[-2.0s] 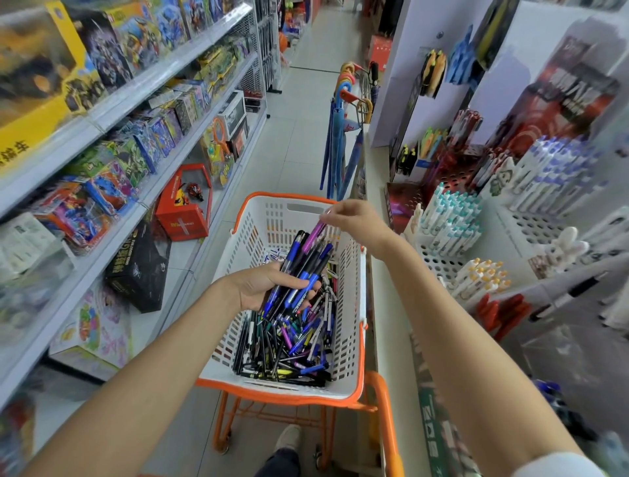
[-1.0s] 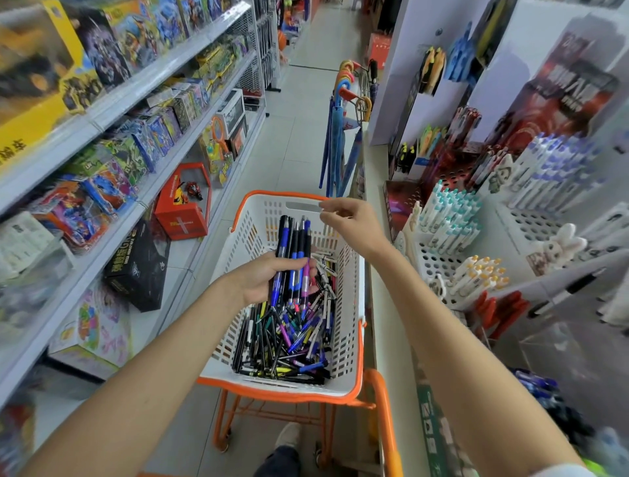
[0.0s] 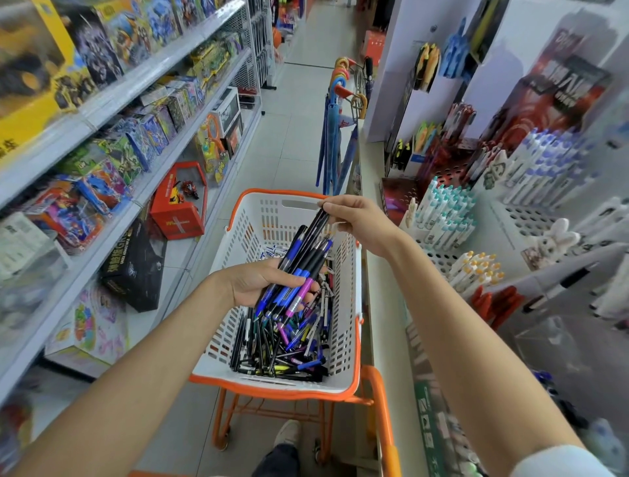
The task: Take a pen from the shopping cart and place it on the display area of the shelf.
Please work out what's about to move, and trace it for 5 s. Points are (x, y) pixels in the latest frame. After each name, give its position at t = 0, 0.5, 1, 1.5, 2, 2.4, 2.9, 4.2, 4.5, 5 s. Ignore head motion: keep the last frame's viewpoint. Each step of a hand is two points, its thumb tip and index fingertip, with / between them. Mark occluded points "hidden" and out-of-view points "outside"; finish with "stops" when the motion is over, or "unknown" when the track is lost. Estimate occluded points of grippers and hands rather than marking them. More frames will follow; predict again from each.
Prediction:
bunch of blue and black pens: (291, 273) (284, 260) (272, 249) (289, 259) (294, 270) (292, 271) (280, 257) (301, 252) (369, 249) (584, 323)
pink and black pen: (305, 287) (300, 262) hidden hidden hidden hidden hidden hidden hidden hidden
slim black pen: (313, 232) (324, 192) (288, 234) (307, 262) (314, 275) (314, 274) (296, 251) hidden hidden outside
slim black pen: hidden hidden hidden hidden (303, 237) (296, 237) (310, 200) hidden hidden hidden
left hand: (308, 290)/(318, 284) (303, 263)/(312, 262) (287, 235)/(296, 239) (309, 266)/(309, 255) (312, 283)/(319, 275) (312, 286)/(313, 280) (298, 262)/(306, 258) (325, 255)/(318, 243) (389, 256)/(391, 259) (608, 347)/(615, 361)
right hand: (325, 210)/(318, 210) (349, 197)/(354, 194) (297, 251)/(296, 238) (301, 216)/(301, 190) (312, 211)/(304, 206) (307, 222)/(299, 221) (353, 200)/(348, 189) (347, 257)/(325, 242) (411, 262)/(390, 256) outside

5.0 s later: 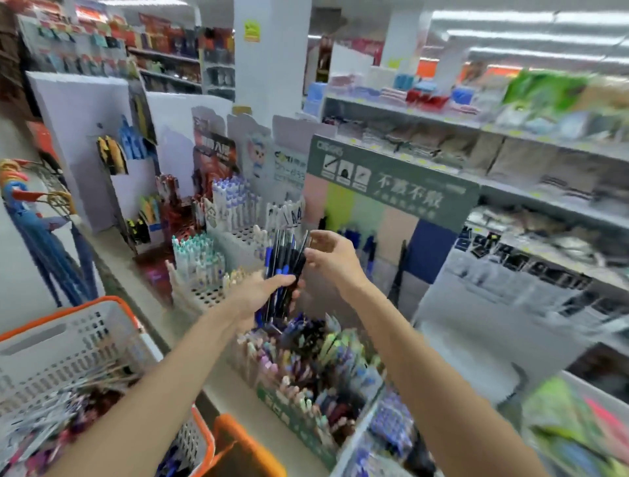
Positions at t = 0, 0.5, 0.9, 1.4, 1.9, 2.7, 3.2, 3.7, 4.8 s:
bunch of blue and black pens: (279, 276) (319, 269) (344, 266) (358, 267) (371, 273) (361, 272) (362, 272) (325, 269) (253, 267)
pink and black pen: hidden hidden hidden hidden hidden (377, 279) (378, 276) (341, 277) (304, 257)
slim black pen: (299, 258) (410, 246) (412, 277) (406, 279) stops
slim black pen: hidden hidden hidden (396, 261) (419, 270) (425, 281) (409, 274) stops
left hand: (294, 281)/(298, 285) (337, 277)/(344, 277) (362, 273)/(369, 275) (377, 276)/(381, 280) (391, 281)/(391, 280) (381, 274)/(383, 282) (380, 275)/(383, 281) (341, 274)/(344, 274) (270, 265)/(274, 262)
right hand: (305, 252)/(309, 237) (435, 215)/(443, 197) (420, 255)/(425, 237) (445, 243)/(448, 221) (407, 244)/(414, 229) (414, 263)/(417, 245) (415, 247)/(412, 233) (344, 250)/(352, 236) (309, 238)/(317, 231)

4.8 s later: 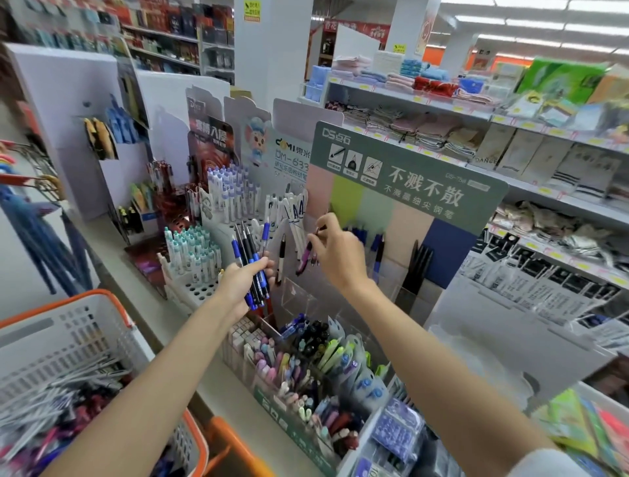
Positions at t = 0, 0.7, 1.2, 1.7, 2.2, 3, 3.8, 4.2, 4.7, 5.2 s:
bunch of blue and black pens: (250, 266) (257, 271) (291, 273) (314, 274) (314, 277) (271, 270) (283, 281) (291, 274) (297, 272) (330, 267)
pink and black pen: (306, 256) (304, 268) hidden hidden hidden hidden hidden hidden hidden hidden
blue grip pen: (265, 234) (282, 245) (329, 248) (398, 240) (377, 269) (371, 266) (371, 266) (371, 266) (371, 266) hidden
blue and black pen: hidden hidden hidden hidden hidden (362, 248) (327, 296) (406, 221) (380, 264) (374, 271)
slim black pen: hidden hidden hidden hidden hidden hidden hidden (306, 256) (311, 253) (347, 256)
left hand: (268, 263)/(273, 260) (275, 275)/(278, 269) (310, 278)/(313, 272) (330, 274)/(336, 278) (330, 278)/(335, 278) (291, 265)/(294, 260) (298, 275)/(305, 273) (307, 270)/(314, 268) (312, 268)/(319, 266) (345, 263)/(354, 263)
right hand: (312, 235)/(321, 227) (320, 243)/(319, 228) (323, 244)/(331, 230) (395, 223)/(407, 206) (371, 241)/(370, 218) (370, 233)/(382, 219) (328, 282)/(332, 271) (424, 197)/(433, 189) (387, 241)/(390, 233) (381, 226)/(384, 212)

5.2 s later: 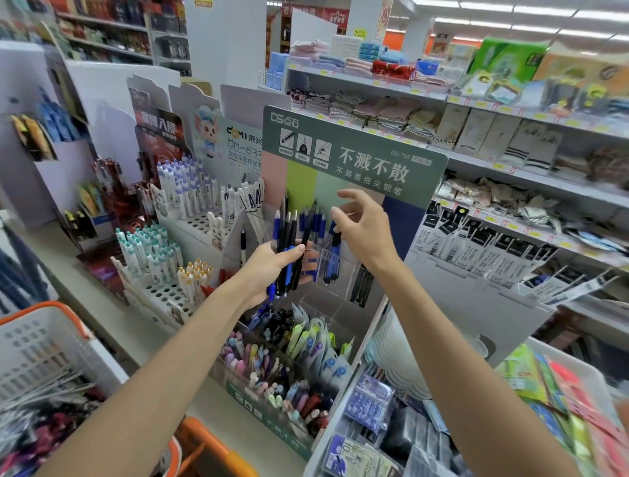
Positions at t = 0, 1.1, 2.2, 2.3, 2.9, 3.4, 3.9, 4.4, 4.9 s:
bunch of blue and black pens: (288, 254) (307, 255) (283, 255) (284, 252) (289, 251) (304, 255) (279, 258) (280, 264) (291, 261)
slim black pen: (304, 241) (380, 262) (371, 278) stops
blue and black pen: hidden hidden (351, 224) (344, 232) (336, 256) stops
blue and black pen: hidden hidden hidden hidden hidden (319, 238) (352, 221) (335, 252) (339, 257)
slim black pen: hidden hidden hidden hidden hidden hidden hidden (286, 259) (298, 254)
translucent blue pen: hidden hidden hidden hidden (281, 253) (301, 253) (277, 256) (278, 265) (287, 264)
left hand: (302, 248)/(312, 248) (318, 251)/(335, 248) (299, 243)/(313, 243) (298, 249)/(313, 244) (306, 244)/(319, 239) (328, 245)/(342, 245) (296, 244)/(313, 245) (295, 256)/(312, 251) (302, 258)/(325, 252)
right hand: (333, 208)/(336, 194) (379, 243)/(384, 229) (357, 206)/(363, 181) (348, 214)/(353, 193) (356, 208)/(355, 190) (329, 223)/(330, 213) (366, 202)/(369, 190) (343, 230)/(342, 223) (340, 214)/(339, 201)

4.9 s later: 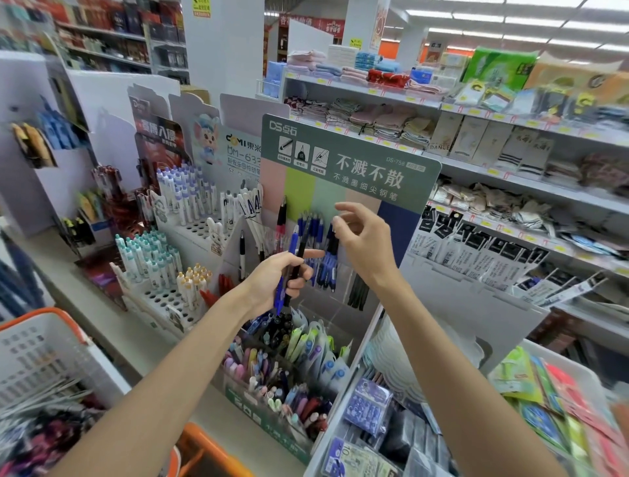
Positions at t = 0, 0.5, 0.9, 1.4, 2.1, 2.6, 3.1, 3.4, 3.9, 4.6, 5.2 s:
slim black pen: (298, 258) (351, 253) (407, 239) (382, 271) (361, 293) (361, 293) (361, 293) (361, 293) hidden hidden hidden
translucent blue pen: (286, 269) (313, 266) (311, 259) (315, 262) (317, 224) (328, 209) (317, 243) (317, 243) hidden hidden hidden
left hand: (301, 262)/(323, 256) (329, 253)/(349, 250) (314, 250)/(327, 254) (318, 257)/(328, 261) (299, 231)/(293, 209) (219, 263)/(231, 251) (232, 274)/(245, 265) (188, 310)/(201, 302) outside outside outside
right hand: (338, 219)/(337, 207) (360, 220)/(367, 209) (410, 212)/(415, 201) (384, 248)/(385, 235) (335, 204)/(339, 192) (344, 193)/(346, 179) (329, 228)/(321, 204) (244, 270)/(228, 254) (109, 442)/(94, 436) (97, 476)/(84, 463) outside/(87, 472)

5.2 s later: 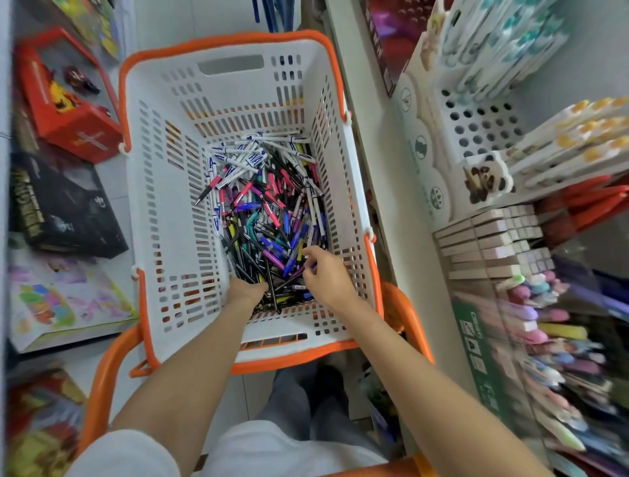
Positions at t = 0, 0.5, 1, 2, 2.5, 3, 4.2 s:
bunch of black pens: (248, 270) (242, 261) (237, 271) (258, 263) (271, 265) (258, 239) (243, 244)
left hand: (265, 285)/(237, 287) (254, 267)/(259, 284) (250, 271)/(254, 280) (272, 299)/(280, 280) (294, 303)/(313, 298) (264, 260)/(243, 230) (258, 279)/(263, 250)
right hand: (309, 267)/(303, 249) (309, 270)/(300, 257) (309, 271)/(299, 259) (268, 214)/(255, 212) (248, 198)/(249, 230) (252, 235)/(271, 248) (234, 236)/(246, 228)

